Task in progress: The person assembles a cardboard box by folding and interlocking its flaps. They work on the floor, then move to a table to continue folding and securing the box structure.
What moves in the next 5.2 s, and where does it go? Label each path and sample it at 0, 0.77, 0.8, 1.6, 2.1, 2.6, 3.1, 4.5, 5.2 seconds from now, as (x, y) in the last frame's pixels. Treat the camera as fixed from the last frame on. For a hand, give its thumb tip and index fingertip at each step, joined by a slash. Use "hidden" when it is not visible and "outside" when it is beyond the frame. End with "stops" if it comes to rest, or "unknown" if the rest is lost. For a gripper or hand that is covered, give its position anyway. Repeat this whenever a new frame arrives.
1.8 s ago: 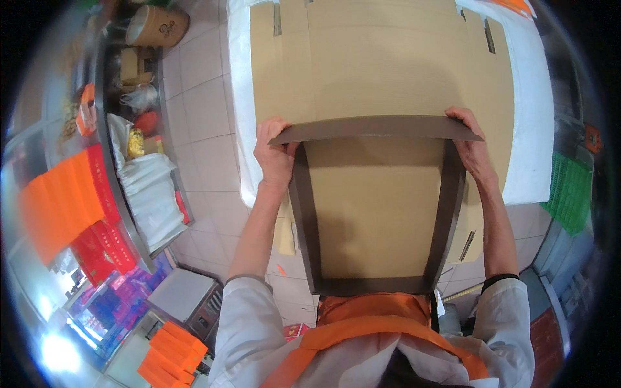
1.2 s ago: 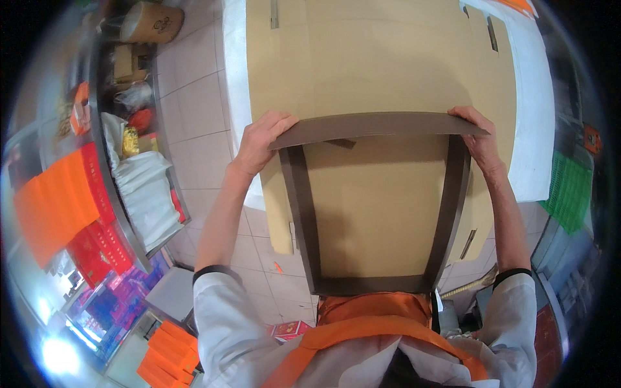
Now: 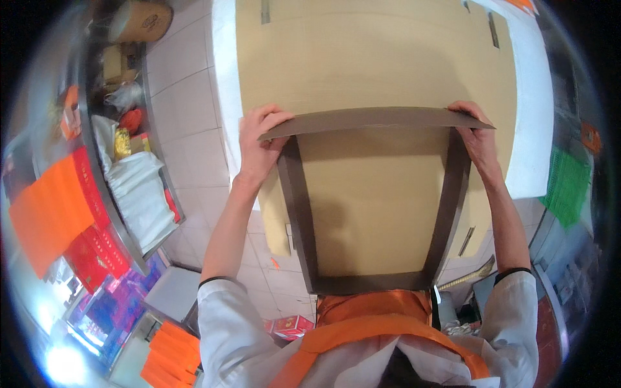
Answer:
left hand: (281, 130)/(287, 116) (325, 151)/(324, 115) (326, 149)/(328, 107) (331, 151)/(325, 109) (335, 151)/(326, 109) (331, 136)/(329, 106) (318, 123)/(318, 111) (357, 118)/(349, 105) (319, 111)/(324, 103)
right hand: (456, 118)/(453, 107) (458, 132)/(449, 106) (459, 132)/(449, 107) (460, 125)/(444, 102) (465, 137)/(451, 93) (430, 122)/(429, 104) (443, 112)/(430, 100) (406, 96)/(405, 69) (456, 110)/(453, 104)

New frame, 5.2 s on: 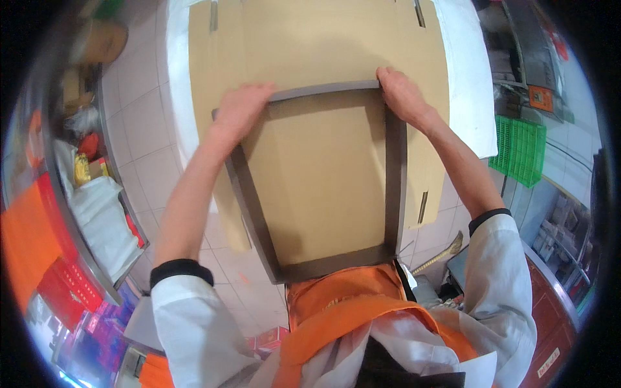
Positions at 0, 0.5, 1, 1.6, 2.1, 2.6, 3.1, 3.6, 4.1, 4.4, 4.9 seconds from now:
brown cardboard box tray: (321, 180) (318, 188) (317, 184) (364, 210) (369, 201) (445, 200) (489, 202) (406, 166) (429, 214) (436, 231) (451, 256)
left hand: (260, 102)/(264, 94) (234, 109)/(223, 82) (247, 175)/(228, 157) (243, 231)/(231, 219) (243, 211)/(236, 194) (293, 208)/(281, 187) (356, 213)/(338, 188) (324, 205)/(314, 194) (393, 215)/(385, 207) (417, 231)/(409, 220) (432, 254)/(427, 239)
right hand: (387, 85)/(384, 80) (380, 90)/(377, 64) (395, 155)/(401, 137) (366, 234)/(374, 219) (364, 233)/(375, 221) (413, 246)/(423, 229) (468, 229)/(482, 216) outside outside outside (465, 302)/(473, 292)

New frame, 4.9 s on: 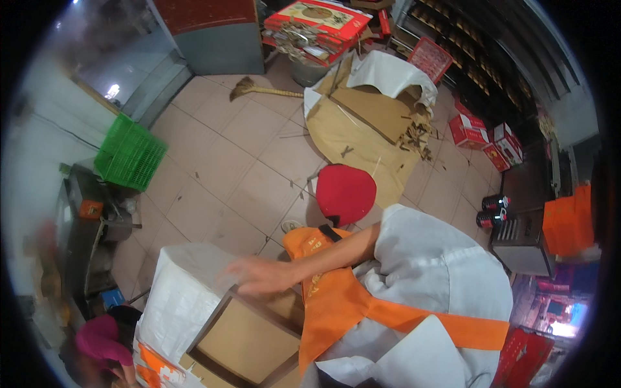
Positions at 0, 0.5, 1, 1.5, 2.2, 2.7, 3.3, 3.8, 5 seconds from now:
brown cardboard box tray: (247, 339) (183, 271) (199, 167) (190, 162) (160, 181) (168, 285) (168, 280) stops
left hand: (258, 304)/(257, 301) (255, 294)/(250, 293) (261, 212)/(243, 220) (268, 300)/(266, 305) (270, 296)/(268, 300) (277, 295)/(278, 299) (336, 369)/(348, 371) (355, 369)/(364, 371) (348, 371)/(349, 368)
right hand: (242, 293)/(229, 270) (260, 292)/(253, 272) (277, 183)/(273, 182) (254, 154)/(253, 163) (236, 172)/(235, 184) (200, 264)/(205, 262) (226, 300)/(227, 289) (247, 313)/(234, 305) (249, 328)/(248, 323)

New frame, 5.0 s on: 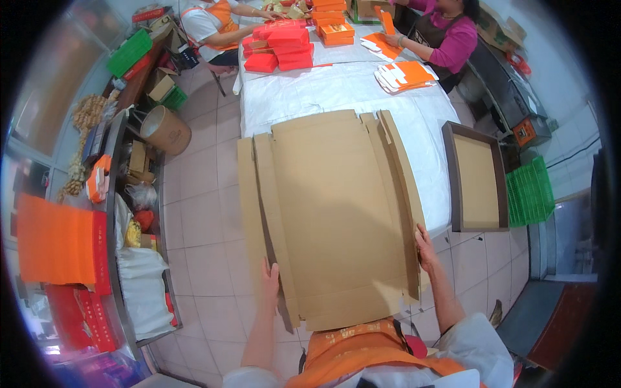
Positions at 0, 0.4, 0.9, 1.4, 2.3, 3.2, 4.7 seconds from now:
brown cardboard box tray: (335, 215) (335, 222) (335, 224) (329, 233) (340, 224) (338, 225) (343, 222)
left hand: (275, 262)/(268, 257) (284, 263)/(276, 258) (279, 296)/(292, 280) (280, 314)/(293, 293) (321, 290)/(326, 282) (354, 288)/(377, 285) (360, 291)/(377, 285)
right hand: (417, 231)/(411, 226) (398, 246)/(403, 240) (400, 240)/(408, 218) (422, 276)/(409, 266) (392, 277)/(388, 273) (401, 287)/(400, 276) (389, 298)/(388, 286)

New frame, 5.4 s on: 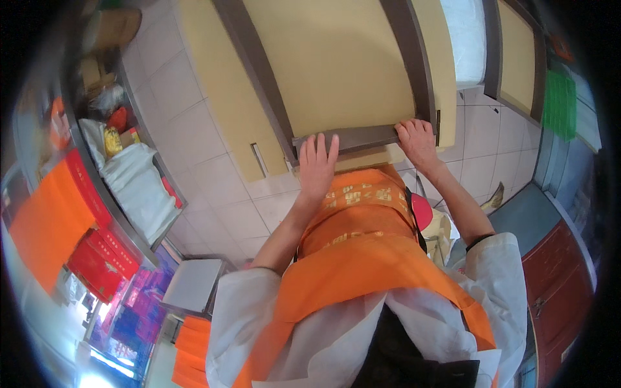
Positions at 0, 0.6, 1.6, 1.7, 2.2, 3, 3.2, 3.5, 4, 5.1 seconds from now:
brown cardboard box tray: (335, 48) (335, 48) (336, 51) (340, 64) (345, 82) (347, 94) stops
left hand: (331, 158)/(331, 144) (339, 156)/(330, 147) (318, 188)/(309, 174) (323, 191)/(313, 175) (259, 48)/(251, 43) (265, 45)/(258, 51) (263, 43)/(247, 47) (262, 54)/(248, 48) (263, 72)/(258, 60) (285, 59)/(278, 36)
right hand: (402, 138)/(398, 125) (414, 132)/(415, 131) (410, 171)/(405, 157) (418, 154)/(415, 133) (382, 3)/outside (384, 12)/(390, 16) (381, 9)/(386, 0) (388, 11)/outside (399, 23)/(394, 11) (378, 29)/(365, 5)

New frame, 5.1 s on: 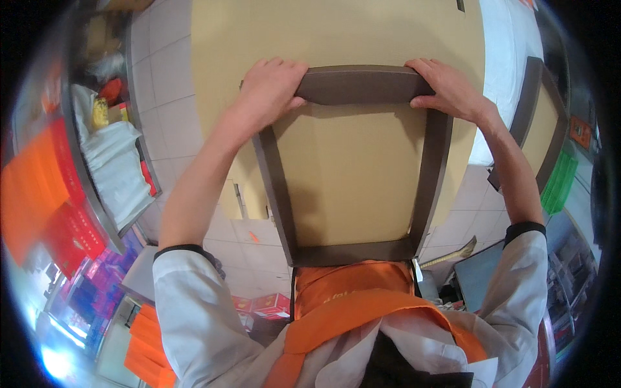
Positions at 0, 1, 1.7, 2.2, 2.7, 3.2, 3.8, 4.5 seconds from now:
brown cardboard box tray: (353, 170) (343, 165) (344, 162) (345, 158) (347, 167) (345, 159) (427, 124) (548, 146)
left hand: (300, 105)/(299, 75) (321, 77)/(319, 68) (254, 88)/(259, 78) (267, 111)/(233, 77) (307, 68)/(313, 41) (270, 103)/(247, 73) (322, 210)/(303, 183) (523, 155)/(519, 130)
right hand: (415, 101)/(411, 67) (415, 70)/(402, 58) (434, 83)/(425, 70) (428, 130)/(457, 101) (389, 81)/(401, 42) (421, 202)/(435, 183) (443, 233)/(443, 221) (532, 204)/(524, 197)

